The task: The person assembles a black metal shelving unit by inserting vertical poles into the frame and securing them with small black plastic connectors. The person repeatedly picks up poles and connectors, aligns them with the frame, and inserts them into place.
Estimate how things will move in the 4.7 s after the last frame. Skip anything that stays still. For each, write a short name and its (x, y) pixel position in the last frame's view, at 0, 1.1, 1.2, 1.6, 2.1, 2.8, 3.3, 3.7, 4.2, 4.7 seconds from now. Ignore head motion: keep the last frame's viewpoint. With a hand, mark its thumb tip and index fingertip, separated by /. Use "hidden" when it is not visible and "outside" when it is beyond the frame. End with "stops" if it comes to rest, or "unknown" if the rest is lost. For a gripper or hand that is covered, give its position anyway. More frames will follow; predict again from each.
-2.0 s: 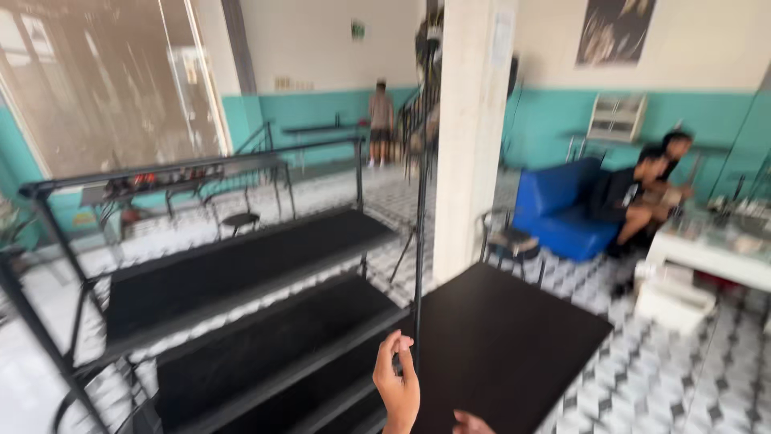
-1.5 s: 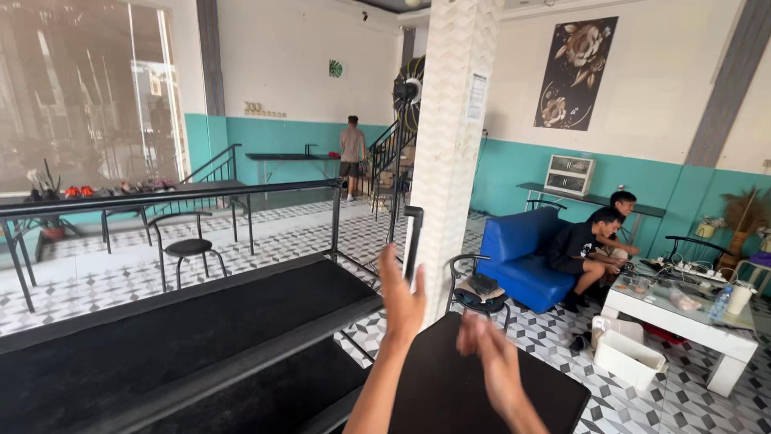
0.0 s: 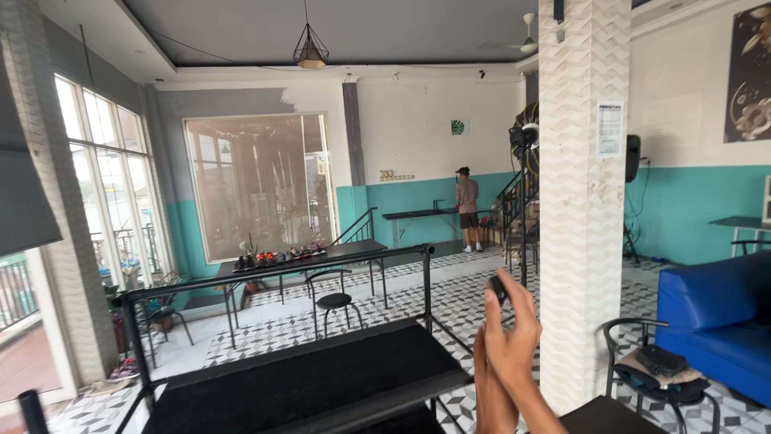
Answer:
small black plastic corner connector: (498, 287) outside outside outside outside outside outside outside outside outside
left hand: (514, 344)/(497, 322) outside outside outside outside outside outside outside outside outside
right hand: (491, 295)/(500, 271) outside outside outside outside outside outside outside outside outside

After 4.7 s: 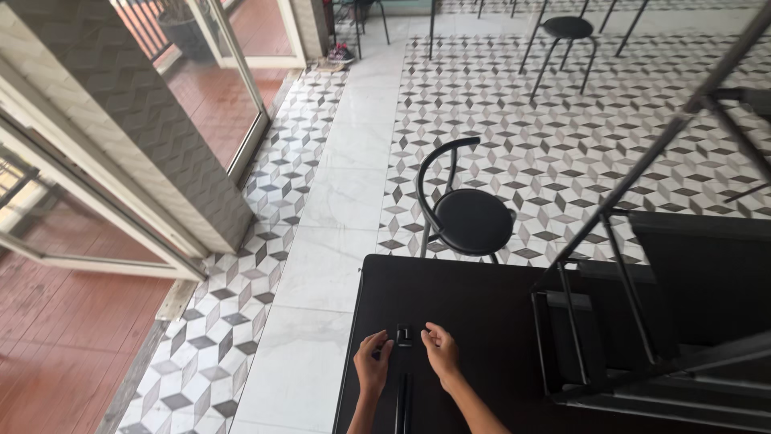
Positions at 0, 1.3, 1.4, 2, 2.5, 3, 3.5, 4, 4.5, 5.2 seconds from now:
left hand: (390, 341)/(386, 332) (534, 405)/(539, 394) (555, 411)/(556, 393) (675, 418)/(669, 394) (677, 330)/(675, 309) outside outside outside outside outside
right hand: (423, 332)/(427, 325) (542, 403)/(515, 382) (565, 406)/(535, 382) (697, 412)/(658, 383) (735, 342)/(698, 313) outside outside outside outside outside

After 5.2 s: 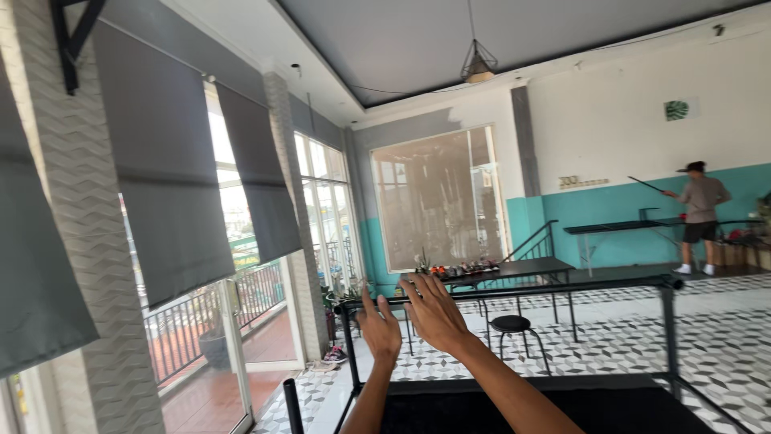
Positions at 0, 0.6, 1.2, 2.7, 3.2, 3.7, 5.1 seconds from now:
long black metal pole: (506, 293) (507, 286) (488, 283) (506, 284) (504, 284) (497, 289) (469, 277)
black plastic T-shaped connector: (343, 307) (343, 307) (331, 303) (321, 304) (316, 302) (331, 304) (366, 282)
left hand: (380, 294)/(361, 283) (364, 299)/(356, 293) (336, 290)/(337, 293) (322, 290)/(331, 302) (315, 288)/(325, 302) (322, 284)/(338, 297) (613, 262)/(619, 246)
right hand: (406, 301)/(403, 277) (380, 308)/(378, 291) (350, 302)/(347, 291) (350, 305)/(343, 297) (351, 307)/(342, 290) (400, 309)/(407, 294) (652, 244)/(647, 242)

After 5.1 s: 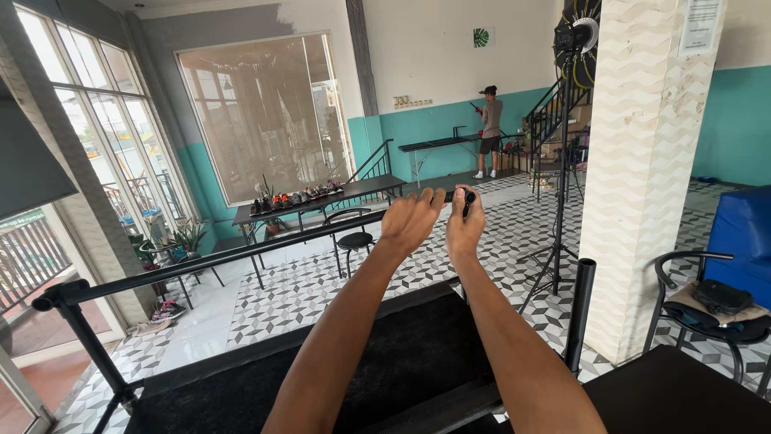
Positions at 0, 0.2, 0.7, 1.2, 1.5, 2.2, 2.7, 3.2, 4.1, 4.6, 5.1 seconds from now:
long black metal pole: (277, 244) (275, 247) (281, 251) (258, 282) (245, 293) (248, 412) outside hidden outside outside outside
left hand: (426, 214)/(432, 196) (435, 209)/(430, 197) (439, 206)/(429, 200) (402, 196)/(394, 202) (372, 176)/(369, 186) (482, 402)/(481, 349) outside unknown
right hand: (461, 191)/(458, 188) (458, 192)/(455, 190) (455, 194)/(452, 190) (457, 194)/(452, 193) (455, 190)/(479, 193) (345, 331)/(290, 358) outside unknown

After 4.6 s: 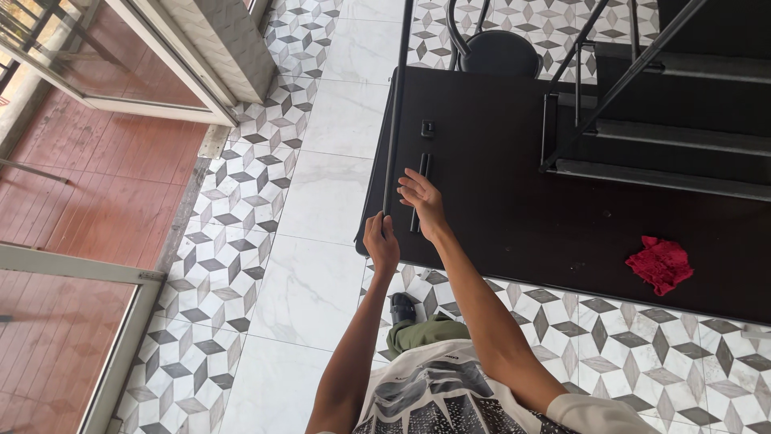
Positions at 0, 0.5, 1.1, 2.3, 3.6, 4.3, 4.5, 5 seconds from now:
long black metal pole: (398, 96) (394, 122) (401, 139) (399, 139) (428, 135) hidden hidden hidden
left hand: (386, 216)/(384, 212) (380, 207)/(376, 204) (396, 212)/(391, 210) (396, 219)/(385, 203) (477, 173)/(468, 160) (701, 48)/(708, 21) outside outside
right hand: (403, 189)/(406, 171) (420, 203)/(426, 194) (418, 204)/(431, 192) (409, 215)/(416, 203) (530, 182)/(525, 182) (754, 96)/(734, 79) outside outside

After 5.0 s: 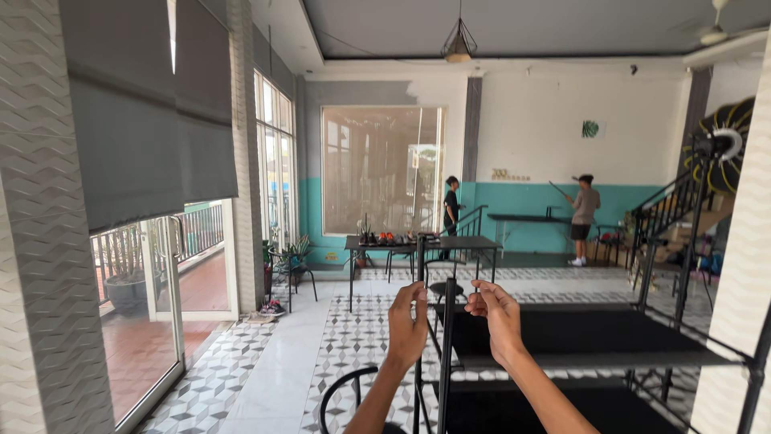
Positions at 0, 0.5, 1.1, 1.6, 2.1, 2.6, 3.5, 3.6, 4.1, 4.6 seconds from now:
black plastic T-shaped connector: (422, 239) (422, 239) (430, 227) (423, 226) (415, 220) (361, 258) outside outside outside outside
left hand: (422, 293)/(422, 284) (424, 257)/(415, 247) (432, 236)/(426, 226) (436, 238)/(426, 226) (425, 238)/(419, 231) (368, 266)/(357, 255) outside outside outside outside
right hand: (484, 289)/(472, 285) (463, 242)/(459, 243) (426, 224)/(427, 214) (421, 224)/(423, 216) (416, 216)/(420, 203) (435, 194)/(426, 184) outside outside outside outside

